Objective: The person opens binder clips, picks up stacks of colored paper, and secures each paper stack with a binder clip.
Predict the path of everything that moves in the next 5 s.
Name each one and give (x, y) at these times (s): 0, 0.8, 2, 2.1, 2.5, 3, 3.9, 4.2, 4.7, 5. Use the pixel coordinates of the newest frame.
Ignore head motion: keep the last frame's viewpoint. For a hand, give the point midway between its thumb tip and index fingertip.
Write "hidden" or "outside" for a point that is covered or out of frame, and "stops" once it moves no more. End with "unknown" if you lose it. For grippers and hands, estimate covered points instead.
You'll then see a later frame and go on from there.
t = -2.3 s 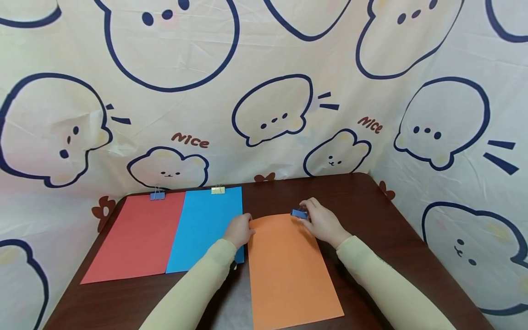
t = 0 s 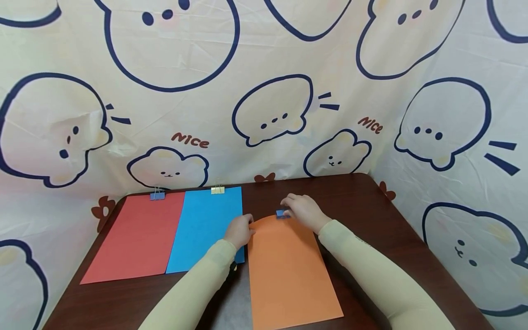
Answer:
left hand: (251, 230) (250, 229) (250, 229) (251, 229) (250, 229) (251, 228) (249, 226) (248, 224) (237, 232) (236, 242)
right hand: (277, 210) (276, 214) (275, 211) (275, 211) (275, 211) (281, 215) (277, 250) (279, 254) (281, 258) (281, 260)

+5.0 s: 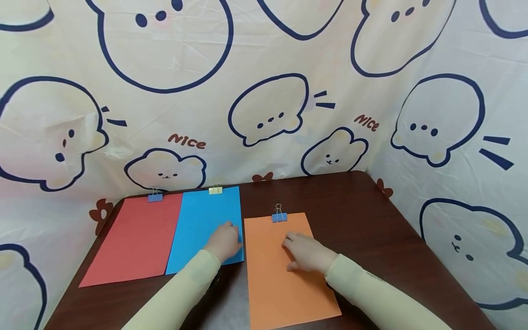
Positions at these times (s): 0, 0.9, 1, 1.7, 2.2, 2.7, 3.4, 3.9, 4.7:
blue binder clip: (280, 217) (278, 211) (276, 210) (274, 201) (273, 198) (272, 195) (271, 190) (270, 187) hidden
orange paper stack: (285, 266) (284, 258) (283, 255) (280, 243) (279, 238) (277, 234) (275, 226) (273, 221) hidden
right hand: (280, 259) (277, 258) (276, 254) (272, 242) (271, 238) (270, 233) (270, 227) (269, 222) unknown

